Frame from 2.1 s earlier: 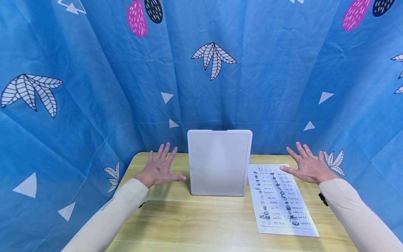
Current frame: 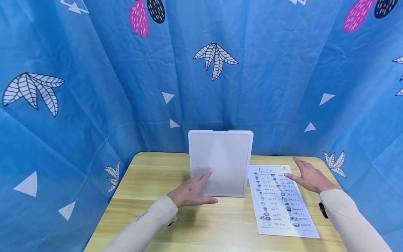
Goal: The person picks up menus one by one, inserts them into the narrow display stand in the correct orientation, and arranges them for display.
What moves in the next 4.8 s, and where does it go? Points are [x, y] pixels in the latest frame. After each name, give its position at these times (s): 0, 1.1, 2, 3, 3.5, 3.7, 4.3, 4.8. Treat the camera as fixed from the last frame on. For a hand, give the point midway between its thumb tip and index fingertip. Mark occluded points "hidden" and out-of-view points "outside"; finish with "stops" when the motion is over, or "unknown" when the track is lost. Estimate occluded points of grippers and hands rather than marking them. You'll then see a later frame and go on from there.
left hand: [212, 186] [228, 191] [242, 195] [254, 205] [255, 210] [255, 211] [254, 211] [255, 207]
right hand: [288, 167] [288, 174] [289, 179] [291, 183] [291, 187] [289, 188] stops

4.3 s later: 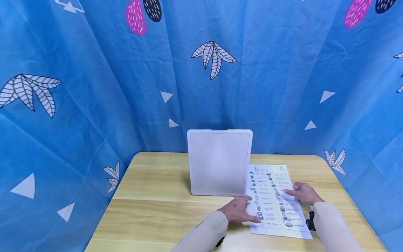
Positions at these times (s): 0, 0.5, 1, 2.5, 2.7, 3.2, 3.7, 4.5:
handwritten paper menu: [275, 198] [271, 195] [269, 194] [271, 191] [273, 189] [273, 188] [275, 187] [273, 182]
left hand: [254, 210] [255, 206] [257, 213] [254, 204] [254, 203] [246, 197] [248, 192] [243, 181]
right hand: [289, 188] [288, 187] [284, 187] [290, 188] [289, 185] [289, 180] [294, 183] [295, 182]

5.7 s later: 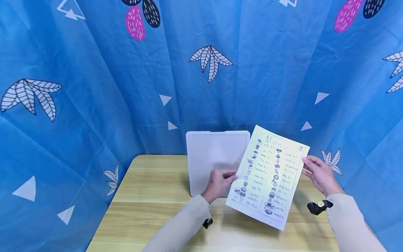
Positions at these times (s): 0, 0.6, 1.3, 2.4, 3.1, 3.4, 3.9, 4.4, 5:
handwritten paper menu: [268, 178] [264, 171] [260, 165] [254, 149] [247, 141] [245, 137] [239, 131] [233, 127] [230, 116]
left hand: [236, 175] [230, 169] [223, 165] [216, 150] [209, 142] [207, 138] [201, 135] [194, 132] [191, 122]
right hand: [302, 159] [298, 154] [294, 150] [292, 137] [285, 131] [283, 127] [278, 121] [271, 116] [270, 105]

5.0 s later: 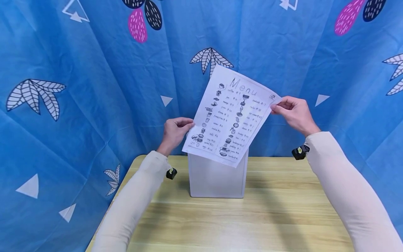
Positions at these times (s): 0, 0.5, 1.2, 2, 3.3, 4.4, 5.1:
handwritten paper menu: [230, 117] [228, 110] [223, 100] [223, 90] [220, 80] stops
left hand: [191, 123] [188, 115] [183, 106] [180, 94] [175, 84] [175, 86] [177, 90]
right hand: [269, 106] [268, 99] [266, 89] [268, 77] [266, 63] stops

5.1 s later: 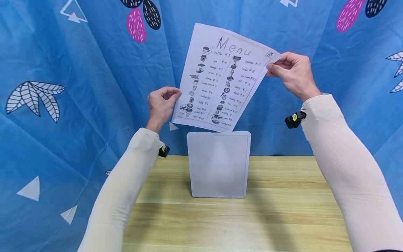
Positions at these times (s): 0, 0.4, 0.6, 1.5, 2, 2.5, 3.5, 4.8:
handwritten paper menu: [221, 80] [222, 81] [222, 82] [224, 88] [225, 90] [224, 93] [220, 99] [220, 104]
left hand: [177, 91] [179, 96] [180, 98] [184, 104] [186, 107] [188, 110] [186, 116] [187, 120]
right hand: [266, 64] [265, 63] [265, 63] [264, 64] [264, 64] [263, 64] [256, 69] [255, 74]

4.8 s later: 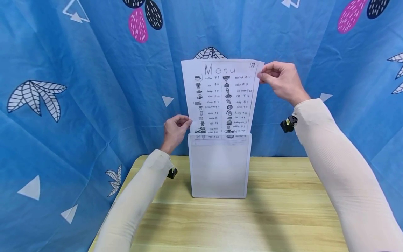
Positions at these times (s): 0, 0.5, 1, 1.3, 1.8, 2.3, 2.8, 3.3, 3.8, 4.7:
handwritten paper menu: [221, 104] [221, 106] [221, 107] [222, 107] [222, 107] [222, 108] [221, 109] [221, 111] [220, 114] [221, 117]
left hand: [188, 120] [188, 122] [188, 121] [187, 116] [186, 100] [183, 82] [182, 81] [182, 83] [183, 86] [183, 90]

